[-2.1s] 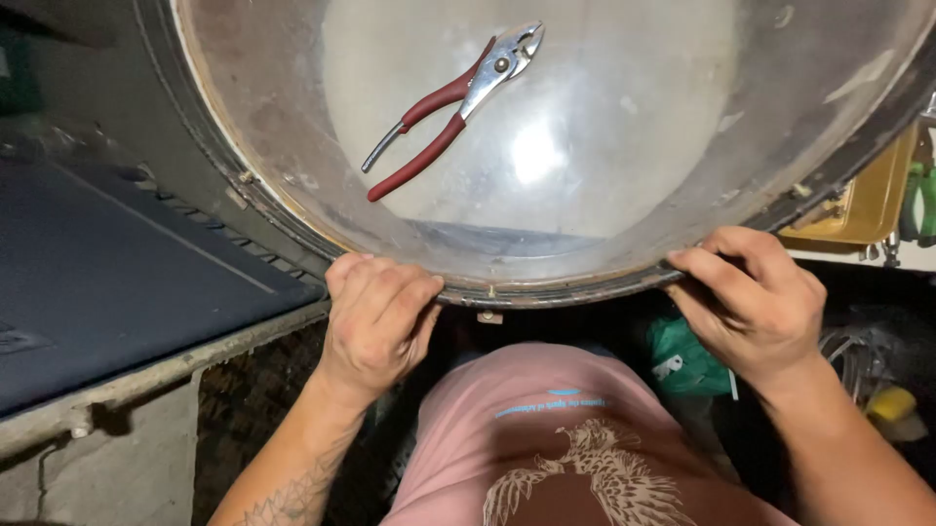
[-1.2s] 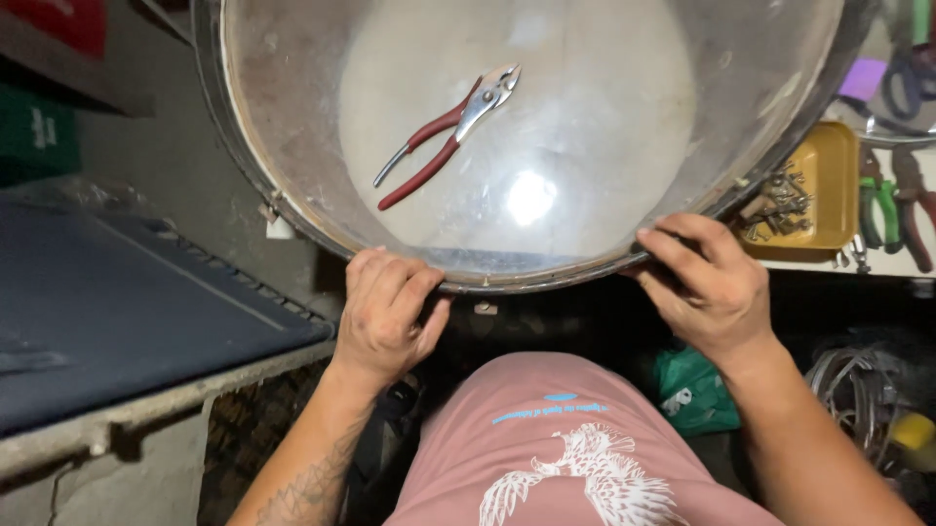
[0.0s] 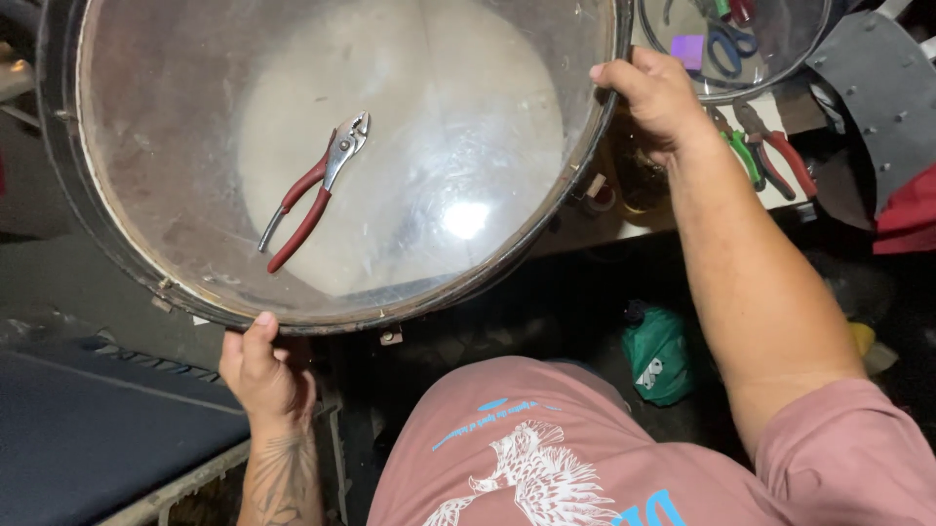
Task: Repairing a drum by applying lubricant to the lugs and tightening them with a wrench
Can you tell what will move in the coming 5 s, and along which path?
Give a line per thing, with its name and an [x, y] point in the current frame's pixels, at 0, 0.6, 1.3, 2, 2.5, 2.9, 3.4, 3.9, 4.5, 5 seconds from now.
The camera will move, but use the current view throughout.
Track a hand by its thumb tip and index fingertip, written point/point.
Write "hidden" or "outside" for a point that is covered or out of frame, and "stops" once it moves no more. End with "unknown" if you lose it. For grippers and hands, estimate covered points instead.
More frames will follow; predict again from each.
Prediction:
large black drum with clear head: [358, 129] [332, 135] [335, 140] [403, 121] stops
red-handled slip-joint pliers: [325, 178] [325, 178] [325, 178] [325, 178] [325, 178] [325, 178] [325, 178] [240, 152] [213, 148] [227, 361]
left hand: [268, 320]/[255, 298] [200, 316]/[189, 329] [118, 236]/[112, 253] [91, 259]/[87, 291] [380, 377]/[382, 383] [474, 349]/[463, 356] [339, 310]/[331, 295] [217, 202]/[207, 140] [212, 174]/[194, 157] [269, 432]/[249, 371]
right hand: [596, 76]/[603, 79] [554, 141]/[573, 147] [508, 230]/[539, 258] [663, 226]/[657, 221] [601, 223]/[628, 174] [600, 217]/[614, 200] [598, 217]/[615, 178] [633, 232]/[669, 171] [662, 244]/[669, 192] unknown

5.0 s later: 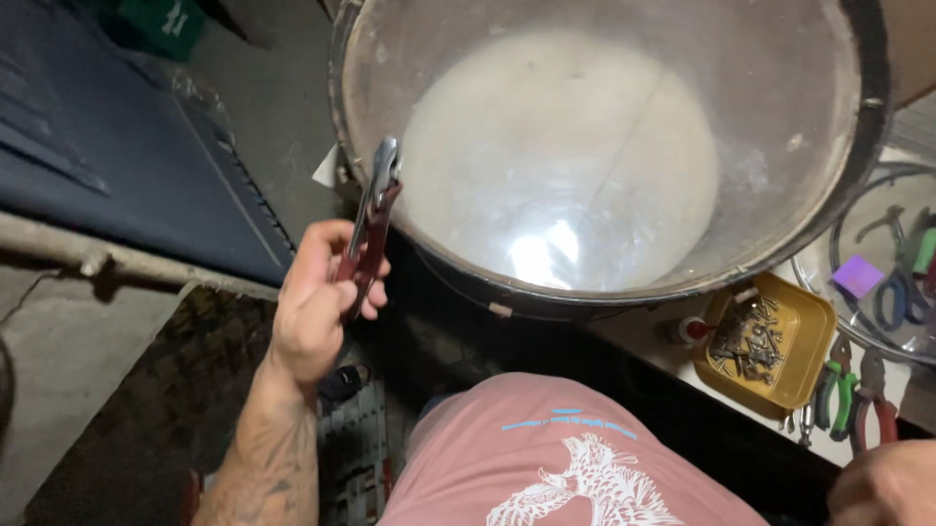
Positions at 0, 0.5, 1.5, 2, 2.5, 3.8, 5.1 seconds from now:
red-handled slip-joint pliers: [373, 222] [350, 254] [360, 284] [451, 390] [467, 371] [463, 359] [445, 413]
left hand: [349, 292]/[367, 242] [330, 325]/[339, 280] [378, 344]/[379, 335] [443, 452]/[464, 424] [483, 441]/[493, 407] [464, 435]/[459, 438] [449, 448]/[431, 459]

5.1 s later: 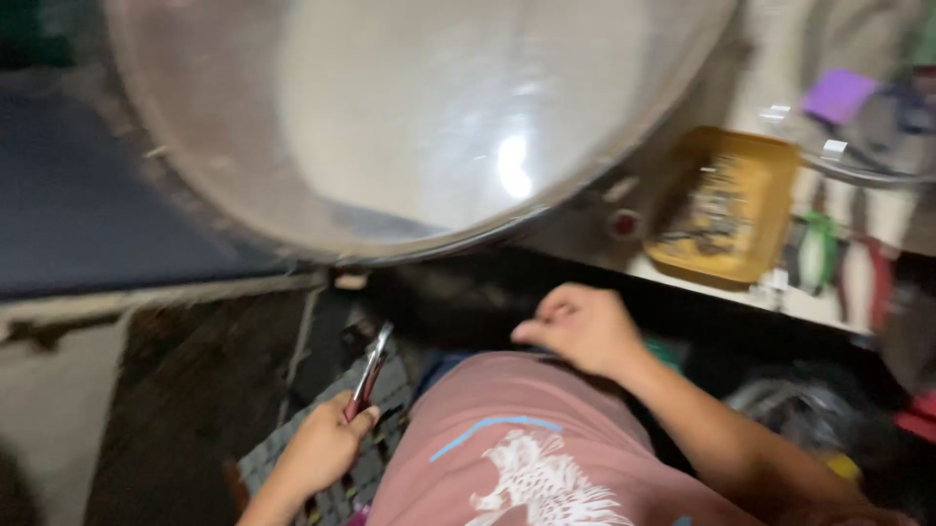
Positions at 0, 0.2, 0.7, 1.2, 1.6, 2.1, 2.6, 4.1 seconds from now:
red-handled slip-joint pliers: [367, 377] [453, 349] [574, 258] [617, 226] stops
small lubricant bottle with red nozzle: [624, 225] [624, 225] [665, 238] [624, 298] [418, 327] [311, 313] [296, 301] [295, 313]
left hand: [378, 410]/[361, 425] [442, 384]/[439, 372] [576, 302]/[550, 284] [599, 326]/[594, 265] [430, 347]/[409, 318] [312, 343]/[286, 312] [293, 333]/[273, 301] [268, 335]/[272, 313]
right hand: [518, 329]/[541, 321] [614, 269]/[672, 223] [640, 255]/[701, 199] [608, 321]/[665, 256] [483, 348]/[492, 282] [481, 331]/[480, 298] [511, 314]/[516, 293] [513, 316]/[514, 281]

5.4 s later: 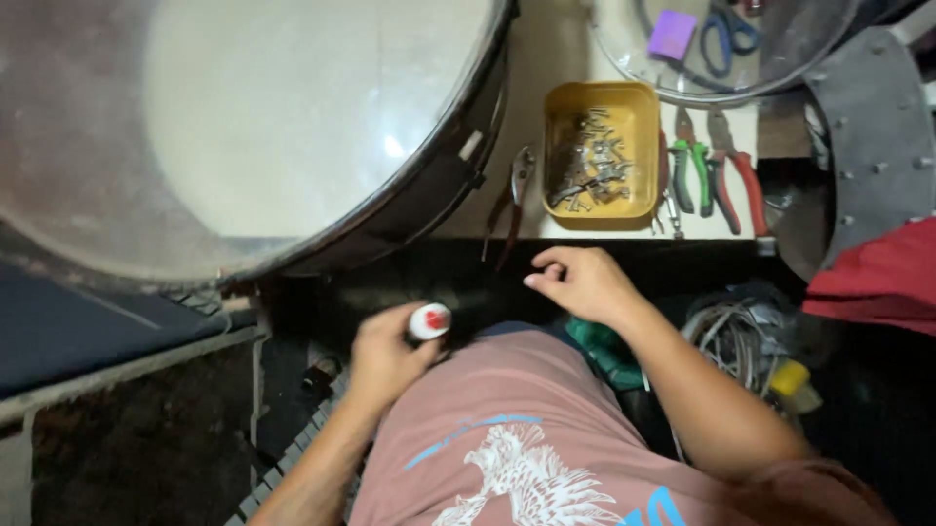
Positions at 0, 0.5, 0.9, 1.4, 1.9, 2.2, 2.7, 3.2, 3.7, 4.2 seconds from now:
small lubricant bottle with red nozzle: [429, 323] [553, 251] [569, 230] [550, 103] [549, 36] stops
small metal tension bolt: hidden hidden hidden hidden hidden hidden hidden hidden [604, 173] [408, 316]
left hand: [436, 337]/[429, 306] [551, 275]/[551, 237] [568, 254]/[568, 215] [548, 133]/[537, 80] [557, 66]/[554, 56] [563, 51]/[554, 40] [583, 115]/[554, 78] [472, 299]/[462, 261] [488, 288]/[493, 270] [402, 328]/[392, 312]
right hand: [532, 281]/[534, 265] [602, 233]/[607, 212] [603, 225]/[606, 209] [603, 239]/[612, 208] [593, 258]/[602, 232] [634, 242]/[640, 230] [606, 150]/[603, 157] [606, 139]/[608, 141] [606, 178]/[612, 188] [430, 322]/[428, 315]

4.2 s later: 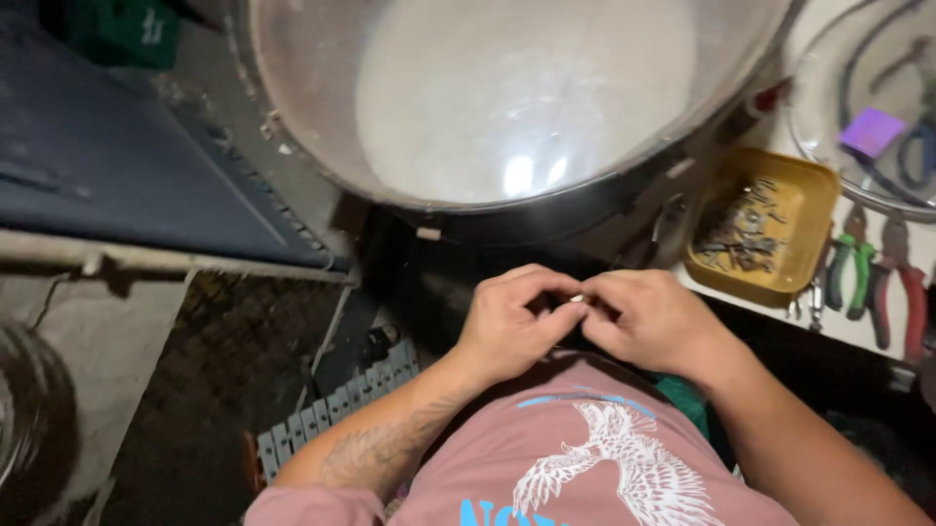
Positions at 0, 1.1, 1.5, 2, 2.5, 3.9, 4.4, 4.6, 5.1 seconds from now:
large black drum with clear head: [515, 73] [515, 73] [515, 73] [515, 73] [515, 73] [515, 73] [515, 73] [515, 73] [488, 79]
small metal tension bolt: [578, 298] [404, 226] [367, 257] [301, 218] hidden hidden hidden hidden hidden
left hand: [582, 304]/[579, 287] [386, 223]/[384, 222] [352, 233]/[347, 227] [293, 214]/[299, 210] [401, 264]/[407, 265] [376, 265]/[392, 267] [335, 221]/[352, 219] [306, 167]/[317, 180] [314, 152]/[305, 166]
right hand: [584, 312]/[584, 306] [536, 284]/[528, 272] [531, 241]/[547, 227] [473, 218]/[489, 202] [430, 242]/[472, 268] [466, 246]/[492, 262] [473, 249]/[485, 260] [521, 215]/[511, 242] [525, 203]/[513, 249]

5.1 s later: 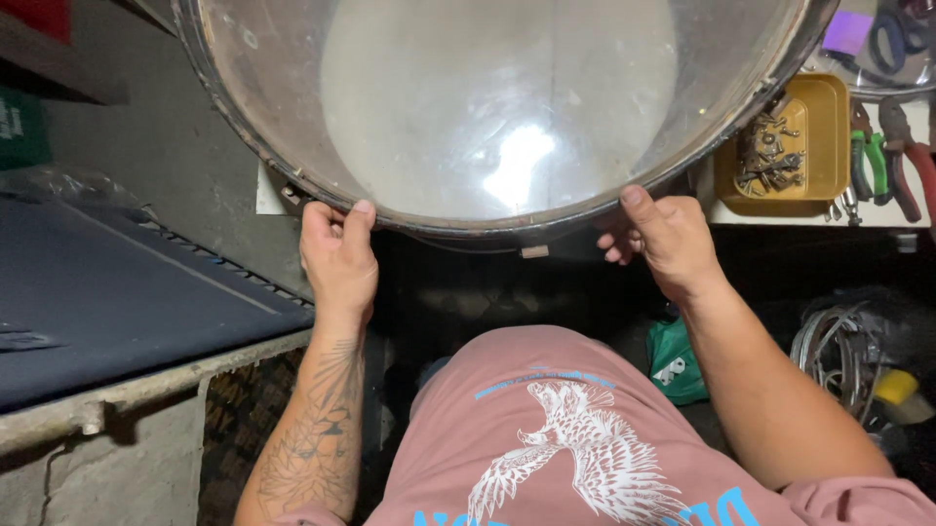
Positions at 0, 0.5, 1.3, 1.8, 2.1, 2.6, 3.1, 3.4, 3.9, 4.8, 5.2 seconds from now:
large black drum with clear head: [500, 73] [496, 73] [531, 89] stops
small metal tension bolt: hidden hidden [501, 260] [527, 242] [539, 240] [534, 246] [545, 238] [538, 241] [555, 241] [531, 245] [533, 242]
left hand: [359, 203]/[346, 222] [347, 202]/[331, 219] [473, 282]/[494, 263] [527, 246]/[522, 233] [539, 243]/[533, 234] [535, 240]/[527, 233] [547, 234]/[545, 243] [540, 237]/[536, 250] [547, 237]/[545, 235] [535, 241]/[522, 244] [538, 238]/[525, 246]
right hand: [624, 187]/[615, 239] [596, 196]/[595, 247] [518, 270]/[533, 272] [578, 275]/[582, 272] [605, 277]/[601, 270] [622, 270]/[616, 262] [597, 280]/[581, 266] [601, 277]/[592, 269] [609, 277]/[608, 271] [608, 280]/[593, 268] [604, 280]/[589, 266]

